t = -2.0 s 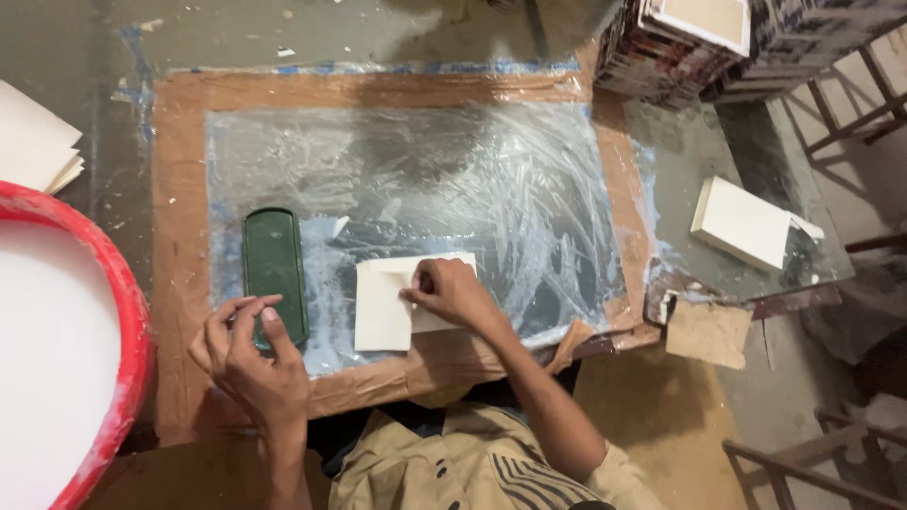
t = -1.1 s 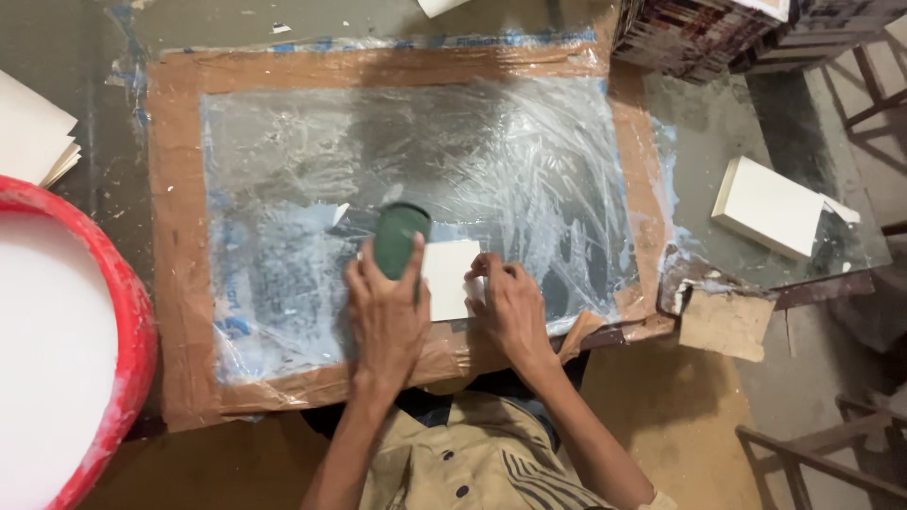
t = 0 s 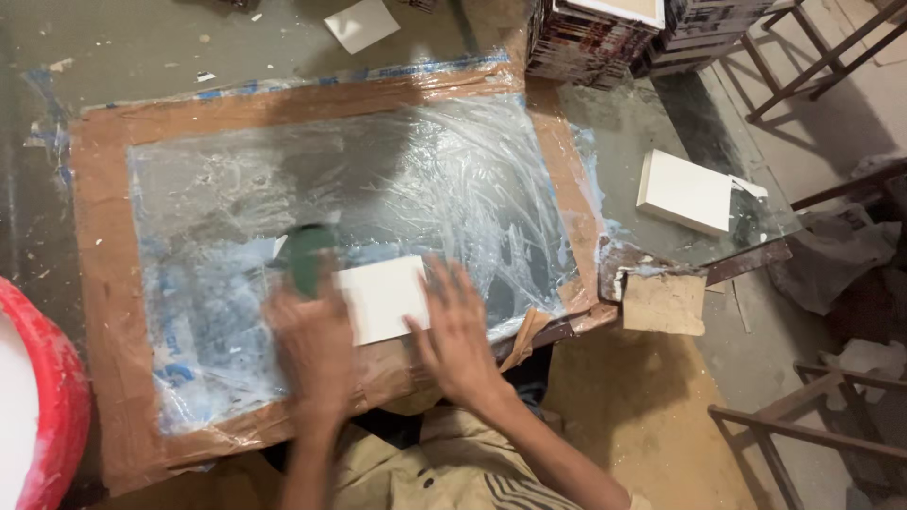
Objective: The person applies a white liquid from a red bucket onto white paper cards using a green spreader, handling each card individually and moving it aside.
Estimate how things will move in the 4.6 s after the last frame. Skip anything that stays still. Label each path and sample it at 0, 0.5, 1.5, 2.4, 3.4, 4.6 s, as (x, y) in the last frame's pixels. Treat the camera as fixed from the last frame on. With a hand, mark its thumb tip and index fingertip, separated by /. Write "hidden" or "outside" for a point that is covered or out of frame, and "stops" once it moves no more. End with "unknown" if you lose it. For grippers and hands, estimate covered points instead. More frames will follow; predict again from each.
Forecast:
green spreader brush: (312, 276) (224, 336) (219, 305) (380, 272) (390, 251) (224, 323)
white paper card: (371, 302) (383, 309) (398, 86) (387, 81) (387, 81) hidden
white paper card: hidden hidden (367, 293) (367, 293) (367, 293) (332, 277)
left hand: (342, 302)/(306, 263) (369, 331)/(363, 313) (267, 303)/(209, 274) (395, 306)/(392, 247) (412, 304)/(393, 258) (213, 359)/(217, 327)
right hand: (408, 318)/(421, 273) (434, 328)/(428, 291) (369, 260)/(369, 231) (416, 308)/(424, 260) (359, 326)/(358, 278) (355, 270)/(360, 265)

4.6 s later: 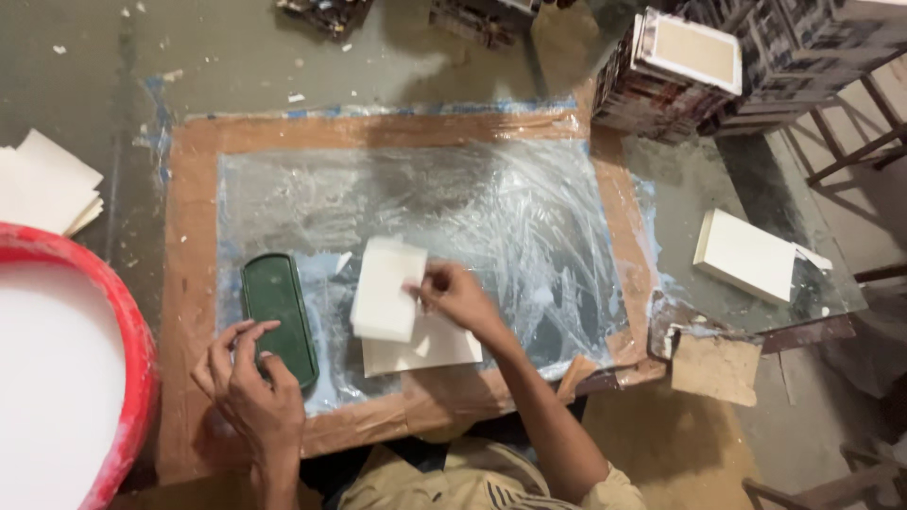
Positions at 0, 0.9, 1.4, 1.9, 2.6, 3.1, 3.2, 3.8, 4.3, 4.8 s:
green spreader brush: (279, 322) (299, 316) (496, 289) (260, 298) (254, 314) (256, 300) (280, 289) (399, 294) (506, 286) (270, 303)
white paper card: (388, 289) (447, 67) (447, 67) (447, 67) hidden hidden hidden hidden hidden hidden
white paper card: (422, 344) (422, 344) (422, 344) (422, 344) (408, 319) (452, 50) (438, 54) stops
left hand: (266, 355)/(272, 325) (337, 338)/(318, 294) (502, 320)/(509, 272) (309, 318)/(296, 284) (234, 364)/(241, 351) (297, 322)/(249, 282) (324, 320)/(299, 268) (421, 335)/(412, 288) (502, 323)/(506, 275) (349, 313)/(346, 295)
right hand: (403, 282)/(406, 278) (396, 358)/(393, 314) (355, 376)/(358, 345) (466, 343)/(479, 308) (394, 323)/(419, 290) (438, 303)/(438, 263) (451, 328)/(457, 280) (348, 390)/(337, 347) (390, 352)/(392, 294) (453, 332)/(454, 302)

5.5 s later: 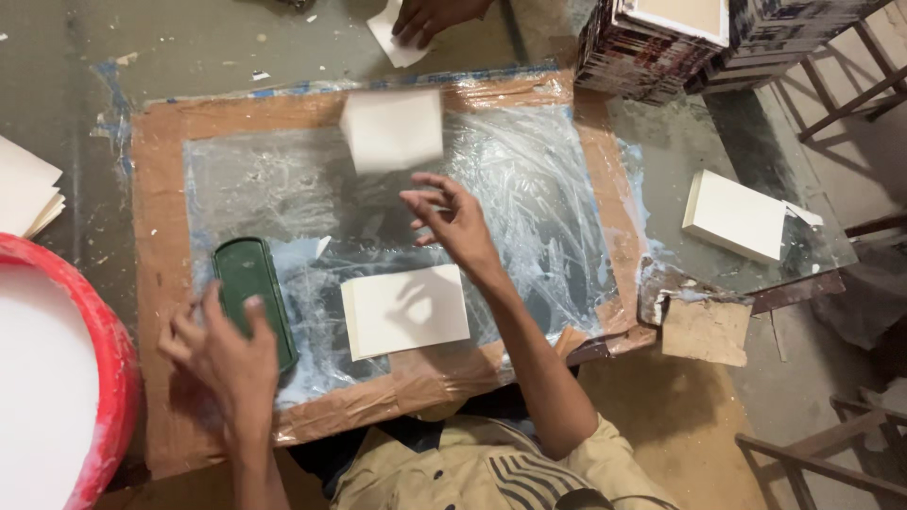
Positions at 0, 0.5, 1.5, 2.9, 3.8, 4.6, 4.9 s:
green spreader brush: (254, 305) (388, 294) (343, 271) (329, 282) (468, 259) (227, 306) (219, 304)
white paper card: (393, 129) (446, 59) (446, 59) hidden hidden hidden hidden
white paper card: hidden hidden hidden (389, 307) (389, 307) (390, 307) (357, 281)
left hand: (257, 303)/(221, 284) (405, 324)/(404, 277) (368, 300)/(338, 242) (376, 303)/(348, 255) (477, 288)/(479, 246) (271, 319)/(243, 282) (271, 319)/(243, 282)
right hand: (412, 206)/(413, 192) (444, 318)/(448, 268) (447, 320)/(469, 283) (442, 316)/(454, 261) (370, 337)/(374, 288) (372, 319)/(379, 292) (374, 280)/(389, 277)

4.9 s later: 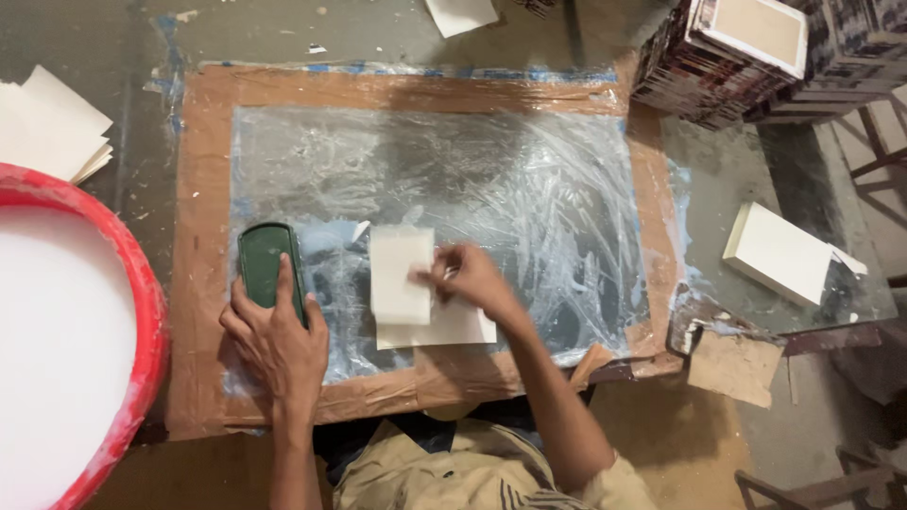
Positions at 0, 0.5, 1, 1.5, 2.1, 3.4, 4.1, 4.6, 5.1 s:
green spreader brush: (271, 282) (287, 283) (303, 303) (575, 306) (272, 289) (298, 305) (419, 265) (264, 281) (267, 282)
white paper card: (401, 275) (483, 51) (483, 51) (483, 51) (483, 51) (483, 51) hidden hidden hidden
white paper card: (441, 320) (441, 320) (441, 320) (441, 320) (436, 307) hidden (471, 15) stops
white paper card: hidden hidden hidden hidden hidden (438, 313) (438, 313) (436, 307) (408, 289)
left hand: (307, 301)/(285, 261) (327, 301)/(317, 254) (346, 335)/(332, 286) (572, 336)/(585, 290) (311, 306)/(288, 269) (350, 325)/(320, 280) (433, 300)/(422, 247) (304, 297)/(273, 262) (301, 299)/(270, 261)
right hand: (412, 274)/(425, 273) (476, 315)/(488, 264) (460, 331)/(472, 287) (399, 350)/(399, 327) (495, 325)/(486, 302) (438, 332)/(457, 274) (469, 338)/(489, 290) (450, 320)/(443, 300) (415, 282)/(421, 279)

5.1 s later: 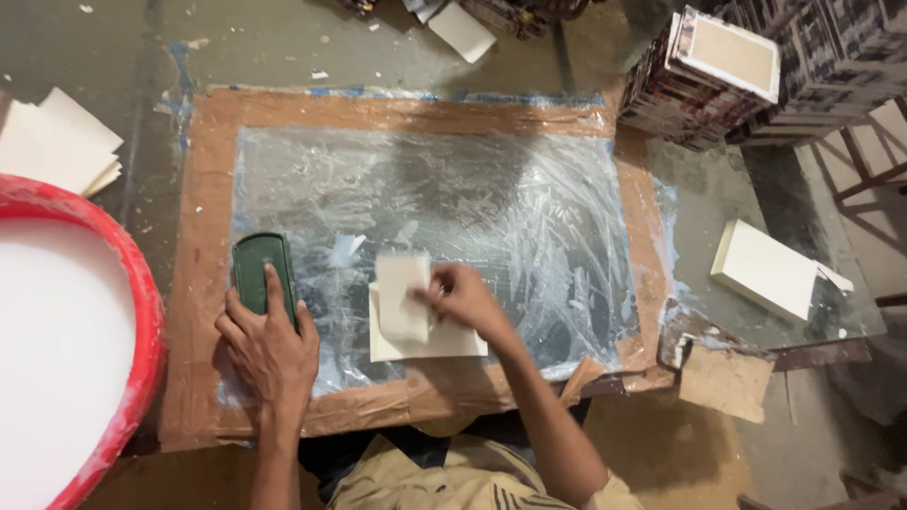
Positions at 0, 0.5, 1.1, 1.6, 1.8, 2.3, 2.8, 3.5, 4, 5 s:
green spreader brush: (265, 288) (400, 316) (517, 303) (290, 280) (285, 283) (281, 292) (295, 247) (315, 307) (519, 307) (280, 299)
white paper card: (402, 296) (473, 60) (473, 60) (473, 60) (473, 60) (473, 60) hidden hidden hidden hidden
white paper card: (432, 333) (432, 333) (432, 333) (432, 333) (430, 317) (417, 327) (430, 62) stops
left hand: (298, 305)/(268, 267) (408, 344)/(420, 291) (524, 339)/(530, 294) (329, 299)/(308, 260) (320, 305)/(300, 267) (320, 311)/(296, 273) (333, 272)/(308, 237) (349, 337)/(333, 300) (525, 343)/(531, 300) (321, 320)/(300, 281)
right hand: (409, 289)/(416, 287) (472, 342)/(490, 299) (381, 373)/(389, 359) (486, 347)/(492, 311) (476, 337)/(468, 309) (409, 332)/(433, 312) (458, 294)/(471, 254) (400, 363)/(405, 311) (392, 373)/(409, 314) (408, 324)/(436, 301)

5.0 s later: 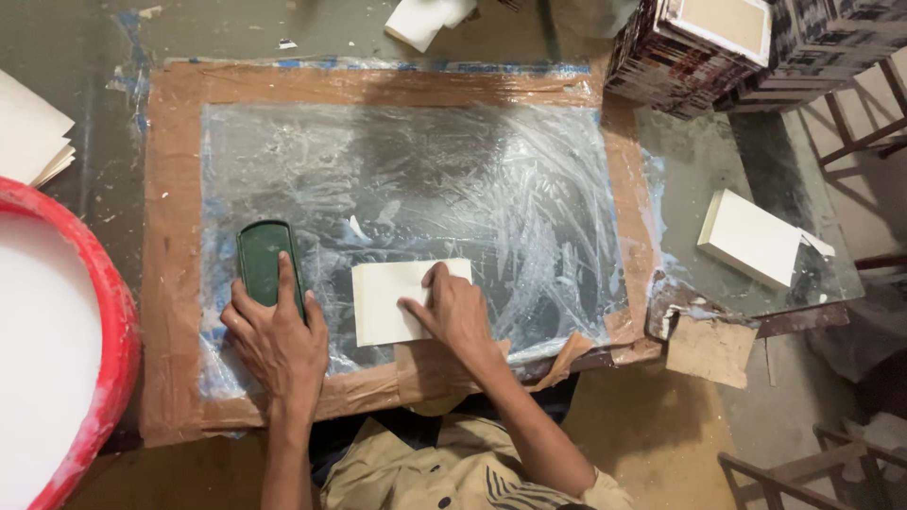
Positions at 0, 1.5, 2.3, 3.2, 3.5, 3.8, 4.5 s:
green spreader brush: (269, 276) (463, 256) (261, 275) outside outside outside (286, 253)
white paper card: (410, 300) (454, 66) stops
white paper card: hidden (416, 296) (417, 296) (363, 31) stops
left hand: (312, 297)/(289, 258) (473, 291)/(478, 241) (302, 293)/(279, 257) outside (37, 341)/outside (27, 360)/outside (318, 273)/(290, 220)
right hand: (402, 300)/(430, 276) (446, 312)/(466, 274) (404, 309)/(414, 274) (466, 272)/(463, 248) (487, 285)/(485, 258) (479, 291)/(476, 266) (492, 295)/(489, 268)

